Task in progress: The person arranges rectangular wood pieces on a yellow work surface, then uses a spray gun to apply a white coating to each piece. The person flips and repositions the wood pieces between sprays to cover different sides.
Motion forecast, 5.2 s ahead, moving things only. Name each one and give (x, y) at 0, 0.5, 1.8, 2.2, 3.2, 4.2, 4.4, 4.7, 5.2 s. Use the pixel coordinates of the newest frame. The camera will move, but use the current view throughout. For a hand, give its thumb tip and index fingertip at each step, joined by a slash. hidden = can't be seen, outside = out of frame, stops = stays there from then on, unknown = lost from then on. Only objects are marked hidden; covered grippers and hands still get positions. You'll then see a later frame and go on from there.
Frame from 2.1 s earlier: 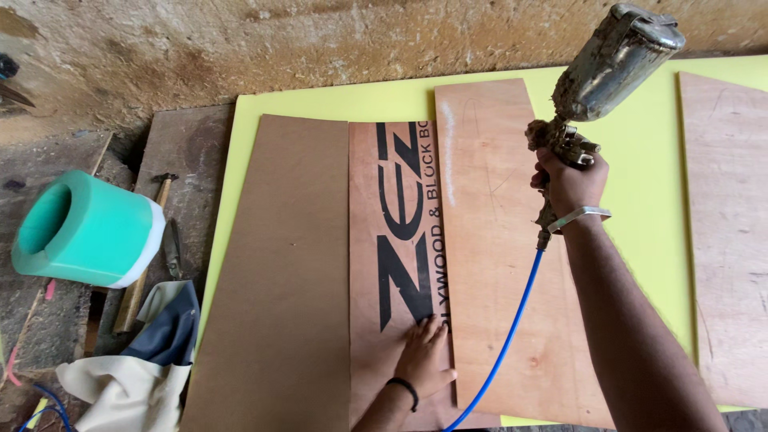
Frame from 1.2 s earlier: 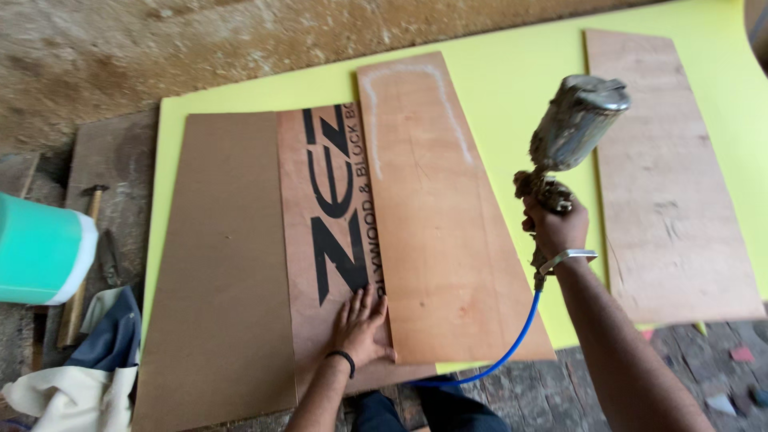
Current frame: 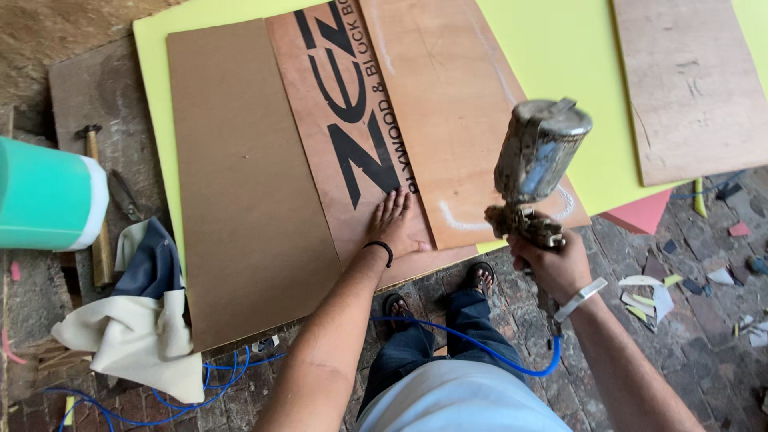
metal spray gun with blue hose: (528, 202) (583, 7) (557, 63) outside (625, 104) outside outside (506, 77) (487, 152)
left hand: (428, 249)/(408, 191) (425, 250)/(403, 190) (425, 249)/(405, 189) (424, 251)/(404, 191) (425, 251)/(406, 193) (416, 255)/(396, 195) (411, 255)/(391, 199) (411, 254)/(396, 206) (383, 287)/(389, 263)
right hand: (515, 242)/(519, 219) (535, 61)/(554, 33) (526, 119)/(541, 95) (563, 67)/(581, 39) (584, 158)/(599, 128) (549, 15)/outside (508, 16)/outside (495, 129)/(496, 124) (492, 192)/(498, 193)

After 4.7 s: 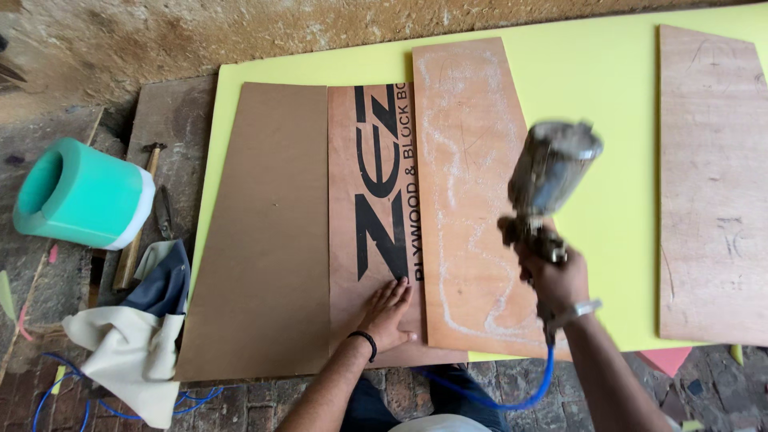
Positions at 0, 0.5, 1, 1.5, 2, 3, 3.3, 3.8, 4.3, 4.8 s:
metal spray gun with blue hose: (535, 216) (502, 283) (297, 227) (183, 202) (205, 212) (167, 221) stops
tapered plywood panel with Quality logo: (478, 198) (478, 198) (478, 198) (478, 198) (478, 198) (478, 198) (478, 198) (476, 201) (478, 197) (495, 197)
tapered plywood panel with pencil marks: (720, 180) (720, 180) (720, 180) (720, 180) (720, 180) (720, 180) (720, 180) outside outside outside
left hand: (413, 337)/(410, 283) (377, 363)/(389, 337) (323, 296)/(319, 279) (217, 250)/(218, 251) (231, 256)/(231, 257) (350, 293)/(360, 280) (412, 305)/(417, 289) (389, 304)/(390, 282) (405, 263)/(392, 252) (423, 255)/(424, 248)
right hand: (520, 247)/(523, 241) (504, 308)/(510, 310) (301, 258)/(330, 223) (274, 299)/(283, 284) (354, 341)/(362, 330) (540, 358)/(555, 349) (634, 331)/(653, 327) (668, 300)/(698, 293) (529, 283)/(533, 273) (577, 288)/(606, 286)

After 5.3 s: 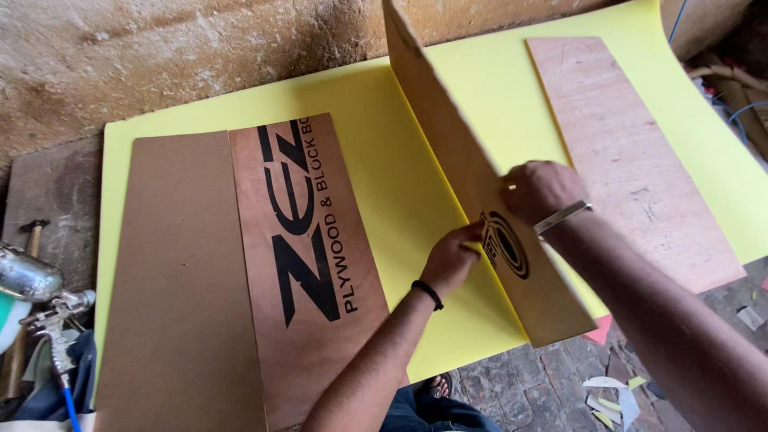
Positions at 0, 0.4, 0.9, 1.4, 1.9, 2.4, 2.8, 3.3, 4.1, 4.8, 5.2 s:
tapered plywood panel with Quality logo: (474, 174) (513, 175) (518, 148) (460, 178) (463, 185) (465, 187) (450, 193) (444, 200) (468, 186) (500, 171) (484, 171)
left hand: (472, 254)/(480, 227) (486, 334)/(474, 307) (453, 291)/(442, 269) (383, 306)/(382, 283) (385, 307)/(386, 282) (376, 313)/(376, 288) (372, 314)/(371, 288) (387, 327)/(376, 292) (402, 381)/(406, 321) (440, 343)/(410, 294) (430, 309)/(405, 253)
right hand: (501, 189)/(509, 192) (595, 153)/(600, 165) (585, 181)/(580, 189) (510, 221)/(504, 233) (517, 221)/(512, 237) (509, 229)/(504, 247) (497, 225)/(495, 244) (493, 227)/(489, 244) (497, 240)/(495, 245) (483, 242)/(503, 230) (482, 249)/(493, 215)

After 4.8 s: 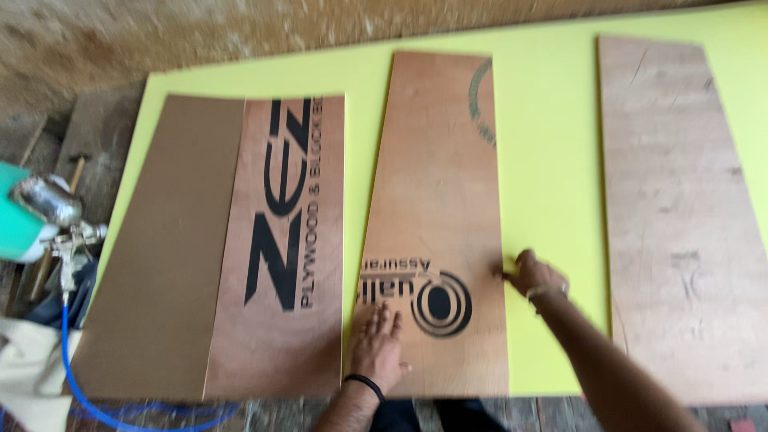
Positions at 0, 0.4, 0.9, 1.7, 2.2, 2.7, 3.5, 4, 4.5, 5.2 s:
metal spray gun with blue hose: (70, 230) (70, 230) (70, 230) (70, 230) (70, 230) (66, 227) (180, 187) (361, 170) (436, 77) (499, 150)
tapered plywood panel with Quality logo: (437, 222) (442, 214) (381, 247) stops
tapered plywood panel with pencil marks: (678, 210) (678, 210) (678, 210) (651, 215) (492, 177) (436, 205) (341, 218) stops
left hand: (409, 368)/(392, 308) (415, 327)/(405, 261) (408, 332)/(409, 279) (412, 314)/(392, 264) (318, 277)/(318, 271) (133, 265)/(97, 265) (238, 269)/(233, 259) (321, 384)/(336, 346) unknown
right hand: (492, 271)/(522, 262) (489, 279)/(513, 243) (486, 242)/(487, 230) (758, 316)/(736, 332) (541, 275)/(525, 287) (485, 299)/(484, 308) (259, 276)/(294, 241) (386, 197)/(400, 189) (438, 105)/(455, 100) (495, 170)/(508, 171)

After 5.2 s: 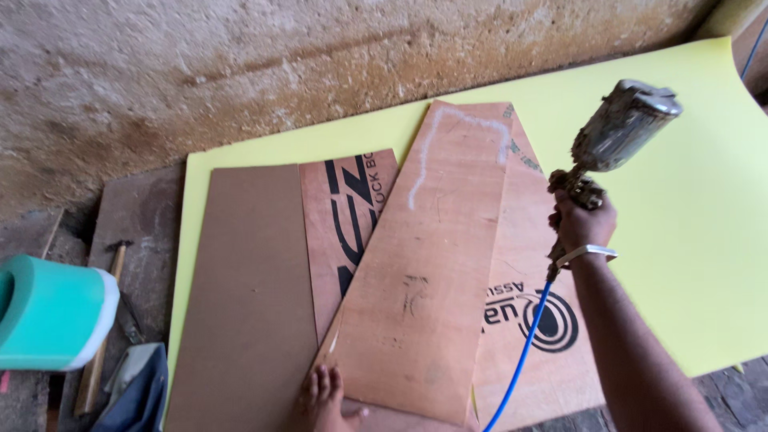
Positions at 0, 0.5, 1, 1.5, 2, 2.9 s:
metal spray gun with blue hose: (586, 172) (544, 320) outside (409, 373) (522, 229) (489, 382)
left hand: (365, 412)/(336, 368) (356, 413)/(338, 363) (332, 385)/(336, 361) (304, 389)/(296, 363) (305, 395)/(292, 366) (304, 396)/(292, 367)
right hand: (559, 191)/(569, 190) (525, 337)/(531, 332) outside/(504, 431) (428, 386)/(444, 355) (510, 240)/(527, 226) (495, 401)/(510, 381)

